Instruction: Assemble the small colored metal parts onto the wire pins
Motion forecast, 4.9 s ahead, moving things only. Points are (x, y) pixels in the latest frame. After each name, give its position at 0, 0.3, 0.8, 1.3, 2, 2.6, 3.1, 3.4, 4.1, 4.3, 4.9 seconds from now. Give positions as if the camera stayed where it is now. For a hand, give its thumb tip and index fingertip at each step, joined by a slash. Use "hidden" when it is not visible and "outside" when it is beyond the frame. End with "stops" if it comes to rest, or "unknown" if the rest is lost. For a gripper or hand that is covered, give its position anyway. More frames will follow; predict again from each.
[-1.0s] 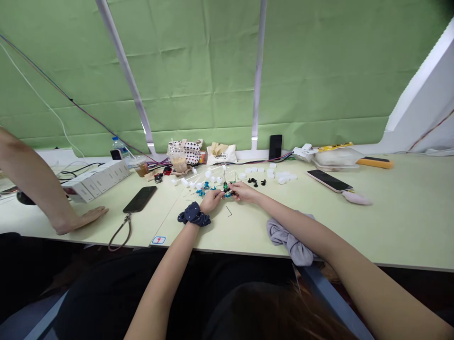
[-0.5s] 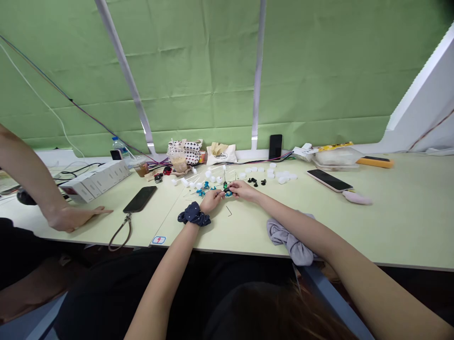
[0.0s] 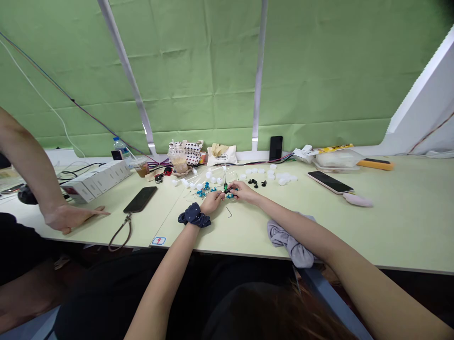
teal metal part assembly: (229, 195) (229, 196) (229, 194) (228, 194) (228, 194) (228, 194) (222, 194) (204, 182) (206, 185) hidden hidden
left hand: (225, 193)/(223, 201) (226, 192)/(223, 202) (226, 193)/(221, 200) (226, 193)/(220, 200) (225, 192)/(220, 201) (225, 192)/(219, 201) (224, 191)/(218, 201) (204, 183)/(207, 190) (204, 190)/(203, 184) (206, 190)/(204, 184) (208, 190)/(206, 184)
right hand: (228, 191)/(229, 189) (227, 186)/(231, 191) (227, 190)/(228, 188) (228, 187)/(229, 188) (228, 190)/(229, 189) (230, 192)/(230, 188) (230, 190)/(231, 187) (241, 170)/(239, 169) (255, 182)/(250, 181) (250, 182)/(247, 178) (239, 178)/(233, 178)

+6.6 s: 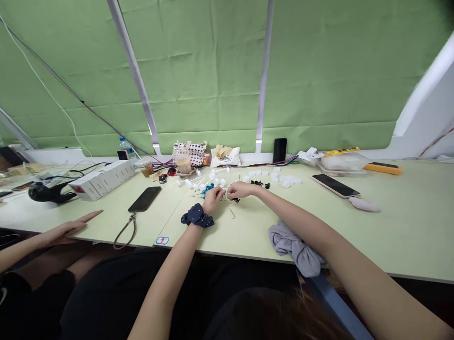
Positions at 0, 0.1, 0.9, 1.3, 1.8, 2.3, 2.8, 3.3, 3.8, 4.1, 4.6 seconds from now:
left hand: (225, 191)/(224, 196) (225, 191)/(224, 197) (229, 195)/(230, 196) (232, 201)/(229, 203) (233, 200)/(227, 207) (232, 199)/(227, 206) (231, 199)/(228, 206) (233, 199)/(225, 209) stops
right hand: (229, 199)/(233, 201) (227, 198)/(233, 200) (231, 187)/(229, 188) (227, 191)/(228, 194) (226, 192)/(227, 194) (228, 191)/(228, 197) (229, 194)/(226, 192) (229, 191)/(227, 194) (228, 192)/(230, 194) (229, 192)/(228, 193) (229, 196)/(227, 193)

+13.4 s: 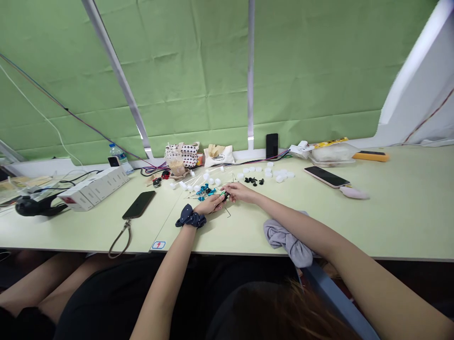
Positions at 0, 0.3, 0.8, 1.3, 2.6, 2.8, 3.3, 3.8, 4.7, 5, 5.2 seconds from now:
right hand: (224, 190)/(222, 192) (223, 192)/(222, 192) (223, 191)/(224, 195) (223, 193)/(223, 194) (224, 188)/(228, 195) stops

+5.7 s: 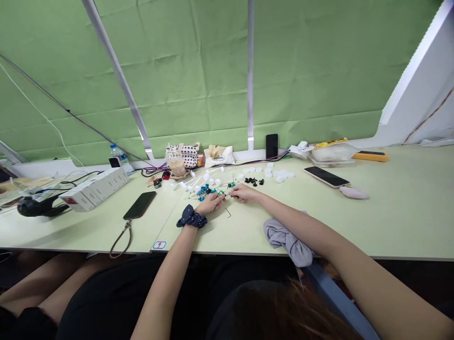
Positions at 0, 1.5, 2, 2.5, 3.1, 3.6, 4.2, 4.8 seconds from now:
green metal part on wire pin: (221, 194) (211, 192) hidden hidden hidden hidden hidden hidden
green and teal parts on wire pin: (231, 185) (231, 185) (232, 186) (232, 186) (233, 204) (224, 194) stops
left hand: (226, 194)/(225, 202) (207, 198)/(209, 193) (211, 199)/(212, 195) (215, 194)/(212, 179) (224, 200)/(226, 199) (218, 192)/(215, 194) (221, 198)/(220, 198) (226, 198)/(219, 197)
right hand: (227, 195)/(232, 197) (227, 186)/(231, 183) (233, 186)/(231, 183) (225, 184)/(225, 183) (223, 206)/(228, 207) (223, 188)/(222, 193) (223, 190)/(226, 194) (223, 187)/(224, 188)

